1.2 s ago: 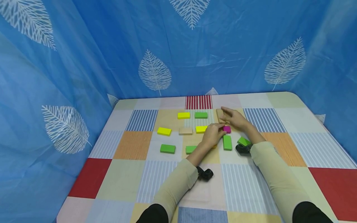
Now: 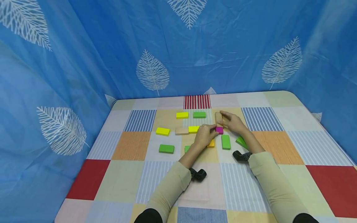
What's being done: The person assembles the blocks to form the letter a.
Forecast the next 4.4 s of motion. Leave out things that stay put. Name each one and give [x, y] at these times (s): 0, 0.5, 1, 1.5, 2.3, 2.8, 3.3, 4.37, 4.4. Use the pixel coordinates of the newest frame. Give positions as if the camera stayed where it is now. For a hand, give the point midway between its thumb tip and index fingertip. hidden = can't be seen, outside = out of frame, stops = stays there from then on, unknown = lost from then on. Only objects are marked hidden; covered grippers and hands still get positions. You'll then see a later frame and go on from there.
left hand: [219, 128] [220, 128] [223, 132] [227, 141] [221, 140] stops

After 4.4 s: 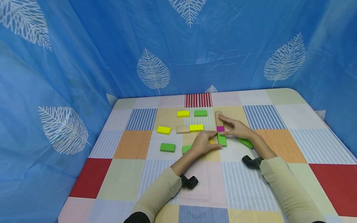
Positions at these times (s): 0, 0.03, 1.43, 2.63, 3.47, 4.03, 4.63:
green rectangular block: [201, 113] [201, 113] [201, 113] [209, 112] stops
yellow rectangular block: [183, 114] [183, 114] [183, 114] [183, 114] [183, 114] [184, 114] [195, 113]
left hand: [222, 139] [222, 139] [199, 111] [208, 111] [188, 110] [181, 113] [192, 113]

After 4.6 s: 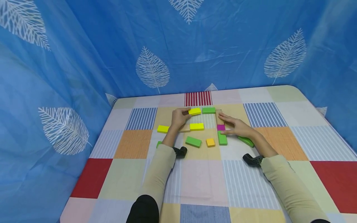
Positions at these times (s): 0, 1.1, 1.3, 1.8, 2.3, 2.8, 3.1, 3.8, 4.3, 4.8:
yellow rectangular block: [197, 126] [197, 126] [197, 126] [197, 126] [197, 126] [205, 128] [209, 128] stops
left hand: [192, 111] [193, 112] [193, 112] [193, 115] [195, 126] [203, 128] [207, 128] [209, 128] [201, 124] [185, 126]

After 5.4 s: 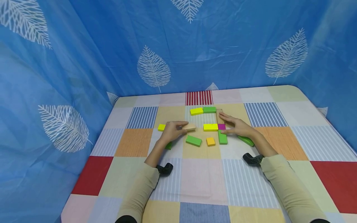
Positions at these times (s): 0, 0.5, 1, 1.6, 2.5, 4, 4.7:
wooden rectangular block: [189, 128] [195, 128] [196, 129] [196, 128] hidden [196, 129] [196, 129]
orange square block: [211, 141] [211, 141] [211, 141] [211, 141] [211, 141] [227, 158] [227, 158]
green rectangular block: [194, 141] [194, 141] [194, 141] [194, 141] [194, 141] [216, 156] [208, 155]
left hand: [189, 127] [196, 128] [197, 129] [197, 129] [206, 131] [229, 159] [181, 124]

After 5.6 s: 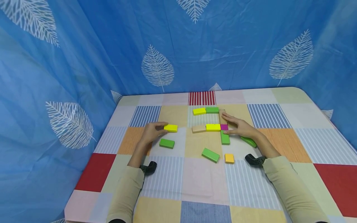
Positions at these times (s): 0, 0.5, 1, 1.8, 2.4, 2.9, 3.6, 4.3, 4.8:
yellow rectangular block: [171, 128] [178, 131] [181, 134] [187, 137] stops
left hand: [168, 127] [175, 134] [178, 137] [188, 138] stops

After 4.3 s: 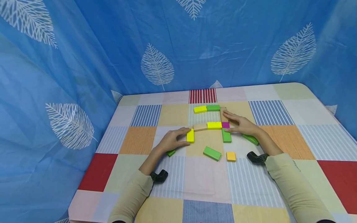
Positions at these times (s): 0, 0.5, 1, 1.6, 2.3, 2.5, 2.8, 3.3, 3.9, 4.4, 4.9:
green rectangular block: [212, 153] [212, 153] [212, 153] [212, 153] [212, 153] [212, 153] [212, 153] [223, 153] stops
green rectangular block: [171, 152] [171, 152] [171, 152] [168, 149] [177, 150] [187, 152] [195, 151] [206, 151] stops
left hand: [191, 137] [192, 137] [191, 135] [169, 141] [175, 150] [183, 151] [191, 151] [202, 153] [189, 129] [191, 133] [191, 133]

